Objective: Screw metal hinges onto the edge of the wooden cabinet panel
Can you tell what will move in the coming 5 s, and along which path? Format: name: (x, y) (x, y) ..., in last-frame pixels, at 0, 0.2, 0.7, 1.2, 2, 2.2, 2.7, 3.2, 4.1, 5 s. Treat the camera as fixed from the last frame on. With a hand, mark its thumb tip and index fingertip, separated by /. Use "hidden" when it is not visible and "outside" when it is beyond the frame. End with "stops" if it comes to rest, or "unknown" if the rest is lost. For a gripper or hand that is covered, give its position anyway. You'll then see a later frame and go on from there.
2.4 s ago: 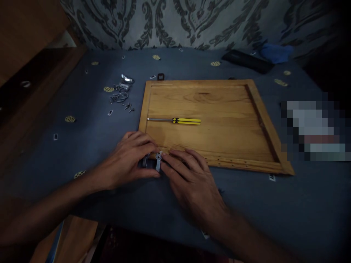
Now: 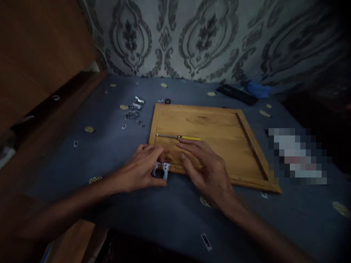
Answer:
small metal screw: hidden hidden hidden hidden (143, 113) (164, 128) (168, 164) (166, 166) stops
left hand: (166, 184)/(169, 158) (167, 186)/(163, 165) (167, 185)/(164, 164) (168, 184)/(166, 163) (169, 186)/(163, 165) (167, 185)/(164, 164) (166, 183)/(168, 159) stops
right hand: (184, 154)/(174, 146) (157, 133)/(156, 136) (135, 126)/(137, 120) (133, 127)/(135, 120) (137, 114)/(140, 112) (162, 128)/(160, 128) (170, 163)/(166, 162) (170, 165)/(161, 166) (170, 167)/(158, 166) (169, 166)/(162, 163)

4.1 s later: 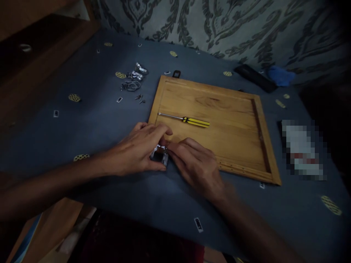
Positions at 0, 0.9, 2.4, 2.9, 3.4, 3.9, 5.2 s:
yellow and black screwdriver: (185, 119) (185, 119) (185, 119) (186, 119) (230, 142) (208, 148) (200, 139)
right hand: (171, 150)/(157, 148) (170, 148)/(163, 145) (185, 141)/(179, 144) (196, 127)/(191, 125) unknown

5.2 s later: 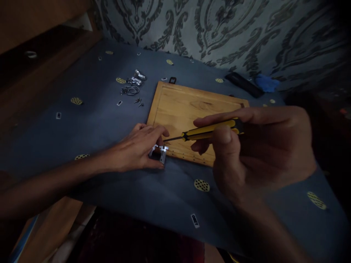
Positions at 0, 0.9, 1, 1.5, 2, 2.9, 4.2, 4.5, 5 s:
yellow and black screwdriver: (192, 134) (194, 137) (194, 138) (189, 136) (179, 131) (184, 132) (194, 129) (193, 130) (191, 133)
right hand: (209, 129)/(206, 123) (213, 124)/(222, 128) (211, 125)/(221, 127) (188, 127)/(189, 117) (163, 126)/(186, 126) (170, 131)/(181, 127) (174, 126)/(194, 134) (172, 129)/(194, 135) (168, 133)/(184, 126)

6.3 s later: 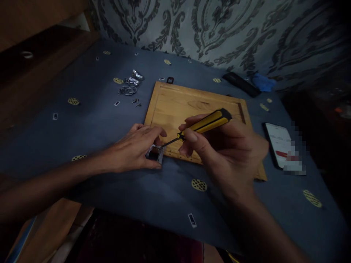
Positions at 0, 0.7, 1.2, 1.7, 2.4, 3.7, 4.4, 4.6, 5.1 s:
right hand: (178, 129)/(184, 128) (167, 136)/(183, 136) (169, 137)/(178, 131) (172, 130)/(192, 135) (169, 133)/(188, 136) (171, 134)/(192, 142) (171, 136)/(189, 141) (172, 133)/(193, 139) (170, 133)/(191, 137)

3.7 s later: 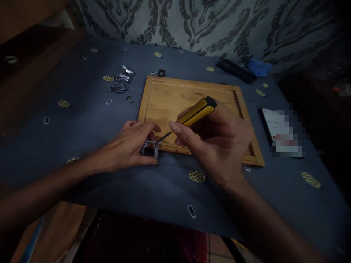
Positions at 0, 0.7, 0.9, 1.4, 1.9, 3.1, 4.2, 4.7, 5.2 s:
yellow and black screwdriver: (179, 126) (176, 127) (178, 127) (180, 126) (175, 129) (180, 125) (164, 121) (189, 110) (179, 115)
right hand: (159, 127)/(182, 133) (158, 129)/(179, 132) (159, 126)/(183, 130) (158, 126)/(180, 128) (155, 130)/(183, 138) (161, 124)/(182, 131) (147, 115)/(169, 123) (184, 96)/(190, 106) (177, 105)/(183, 94)

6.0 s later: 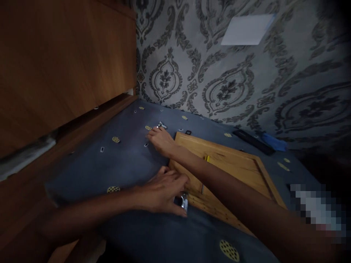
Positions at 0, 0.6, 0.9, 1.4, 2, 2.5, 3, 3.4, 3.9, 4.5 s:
small metal screw: hidden hidden (142, 140) (174, 145) (202, 185) (198, 188) (194, 192) (188, 198) stops
right hand: (146, 146)/(145, 139) (143, 147)/(141, 140) (143, 149)/(142, 142) (169, 150)/(170, 145) (208, 189)/(203, 192) (209, 190)/(204, 193) (192, 192)/(193, 192) (188, 199)/(188, 201) (189, 200)/(185, 202) (188, 201)/(184, 203)

